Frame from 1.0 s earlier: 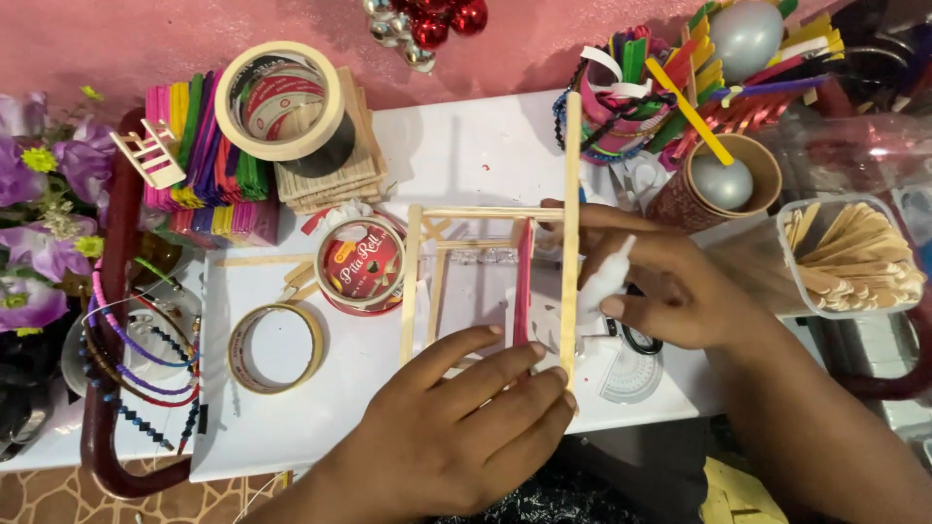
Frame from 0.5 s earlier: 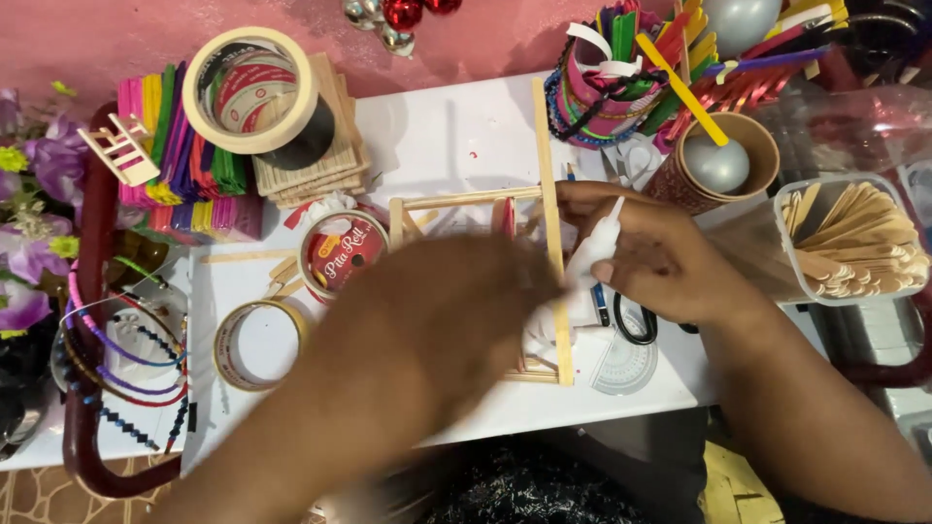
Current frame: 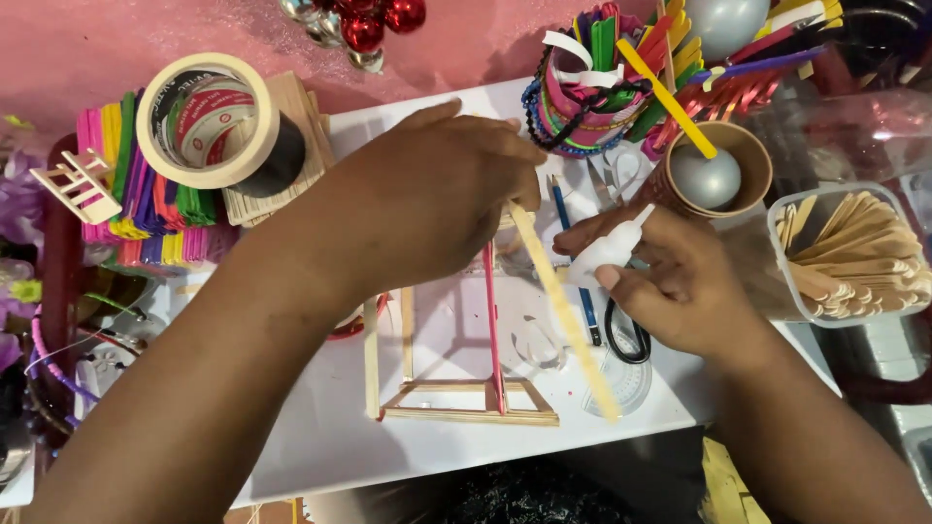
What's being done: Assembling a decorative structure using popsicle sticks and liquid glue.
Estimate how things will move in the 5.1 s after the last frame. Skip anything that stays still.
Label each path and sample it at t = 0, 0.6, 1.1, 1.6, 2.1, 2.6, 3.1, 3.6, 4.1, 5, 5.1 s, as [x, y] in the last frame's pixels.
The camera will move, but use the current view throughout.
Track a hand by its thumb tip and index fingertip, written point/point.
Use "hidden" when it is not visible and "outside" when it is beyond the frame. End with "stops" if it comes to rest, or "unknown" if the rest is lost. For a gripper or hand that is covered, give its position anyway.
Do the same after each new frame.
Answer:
popsicle stick frame with pink panel: [463, 323] [463, 323] [449, 293] [465, 240] [438, 226] [448, 212] stops
white glue bottle: [609, 249] [562, 269] [615, 284] [645, 317] [642, 255] [619, 220] [592, 208] [593, 208] [599, 214] [503, 392] [500, 387]
plain wooden popsicle stick: [564, 310] [340, 312] [67, 315] [163, 141] [254, 140] [127, 201] [159, 253] [166, 249] [163, 238] [467, 284] [465, 282]
left hand: [481, 204]/[525, 222] [335, 452]/[291, 408] [326, 304]/[256, 349] [338, 198]/[287, 233] [349, 180]/[323, 169] [287, 207]/[248, 214] [250, 227]/[213, 260] [260, 225]/[216, 257] [247, 232]/[216, 256] [367, 296]/[369, 267] [366, 299]/[366, 264]
right hand: [602, 268]/[580, 250] [563, 277]/[540, 238] [603, 306]/[584, 264] [631, 330]/[630, 308] [654, 282]/[638, 225] [657, 234]/[638, 206] [630, 208]/[611, 208] [621, 209]/[616, 197] [637, 219]/[628, 212] [510, 406]/[503, 376] [508, 401]/[502, 371]

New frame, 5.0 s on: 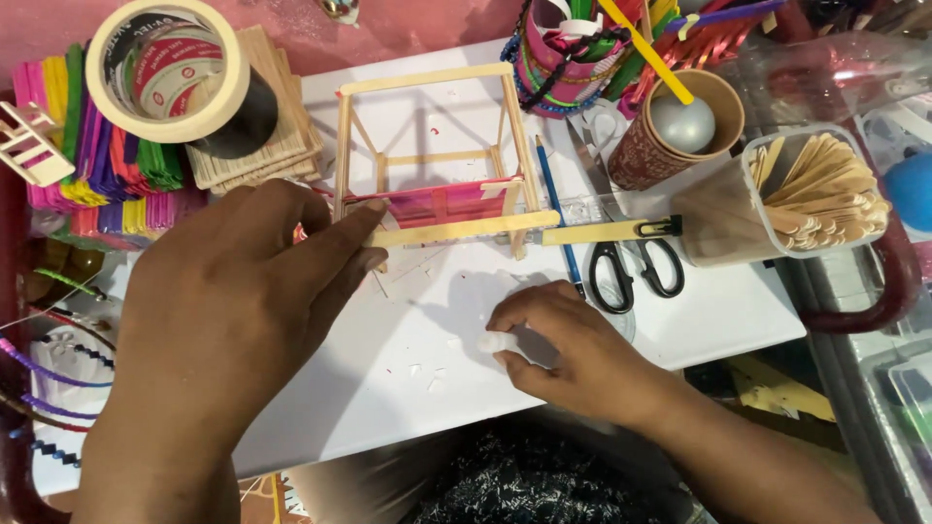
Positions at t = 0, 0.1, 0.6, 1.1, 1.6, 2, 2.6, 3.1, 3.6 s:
white glue bottle: [499, 342] [496, 338] [483, 334] stops
plain wooden popsicle stick: [463, 227] [460, 226] [454, 227] [451, 229] [448, 229] [449, 228] [449, 226] stops
left hand: [360, 244]/[363, 210] [359, 247]/[359, 209] [363, 244]/[360, 212] [363, 248]/[359, 216] [367, 245]/[362, 217] [366, 245]/[365, 216] [363, 240]/[369, 193] [362, 235]/[364, 195] [335, 265]/[348, 207]
right hand: [505, 359]/[496, 331] [502, 356]/[495, 326] [495, 354]/[489, 326] [548, 237]/[559, 203] [540, 233]/[550, 215] [538, 233]/[547, 217] stops

